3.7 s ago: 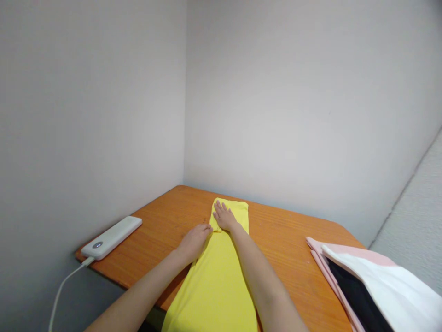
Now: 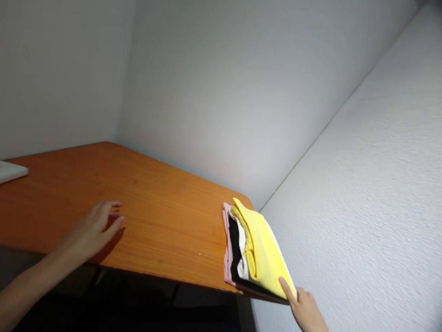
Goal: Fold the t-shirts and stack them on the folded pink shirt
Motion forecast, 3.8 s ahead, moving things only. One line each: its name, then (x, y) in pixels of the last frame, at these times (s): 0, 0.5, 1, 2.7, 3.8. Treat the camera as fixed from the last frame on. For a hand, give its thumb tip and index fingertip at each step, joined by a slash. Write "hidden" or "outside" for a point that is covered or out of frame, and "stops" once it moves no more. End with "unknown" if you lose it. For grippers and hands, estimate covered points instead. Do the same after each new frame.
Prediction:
yellow t-shirt: (264, 249) (247, 233) (198, 151) (40, 133) (40, 133)
pink t-shirt: (227, 249) (227, 249) (238, 187) (188, 219) (177, 238)
white t-shirt: (242, 251) (242, 251) (158, 158) (56, 125) (56, 125)
black t-shirt with logo: (234, 249) (234, 249) (211, 182) (94, 141) (94, 141)
left hand: (123, 215)/(121, 208) (87, 213)/(87, 208) (79, 213)/(83, 209) (93, 213)/(103, 208) unknown

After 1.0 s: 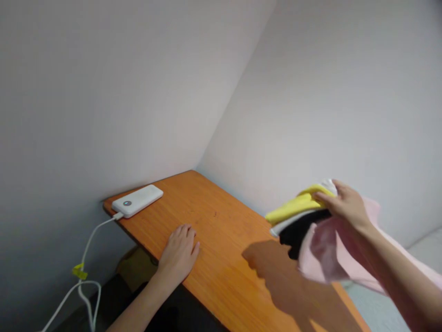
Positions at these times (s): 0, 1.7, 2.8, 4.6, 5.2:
yellow t-shirt: (298, 204) (177, 168) stops
pink t-shirt: (335, 254) (275, 278) (262, 298) hidden (247, 280)
white t-shirt: (290, 221) (185, 163) stops
black t-shirt with logo: (297, 235) (200, 174) stops
left hand: (197, 242)/(196, 236) (218, 252)/(218, 246) unknown
right hand: (315, 192)/(320, 193) (376, 278)/(352, 278) outside unknown

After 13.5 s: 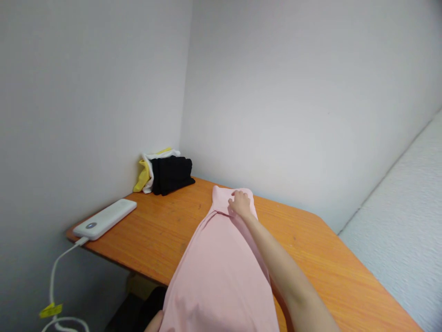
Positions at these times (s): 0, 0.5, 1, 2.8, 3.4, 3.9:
pink t-shirt: (221, 267) (218, 261) (228, 291) (236, 245) (243, 242) (316, 278)
right hand: (228, 201)/(230, 196) (214, 201)/(217, 194) (241, 272)/(238, 245) (264, 215)/(271, 214) (254, 249)/(259, 234) (340, 312)/(323, 290)

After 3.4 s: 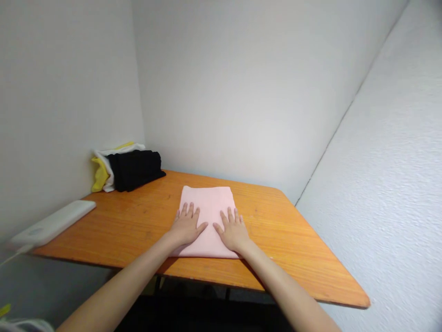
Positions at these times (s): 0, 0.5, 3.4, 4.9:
pink t-shirt: (207, 221) (268, 238) (303, 248) (303, 248)
black t-shirt with logo: (136, 170) (136, 170) (181, 229) (205, 199)
left hand: (208, 224)/(199, 210) (269, 245)/(251, 222) (164, 214)/(169, 212) (127, 151)/(130, 158)
right hand: (215, 225)/(223, 213) (285, 259)/(276, 247) (305, 253)/(299, 244) (273, 169)/(272, 173)

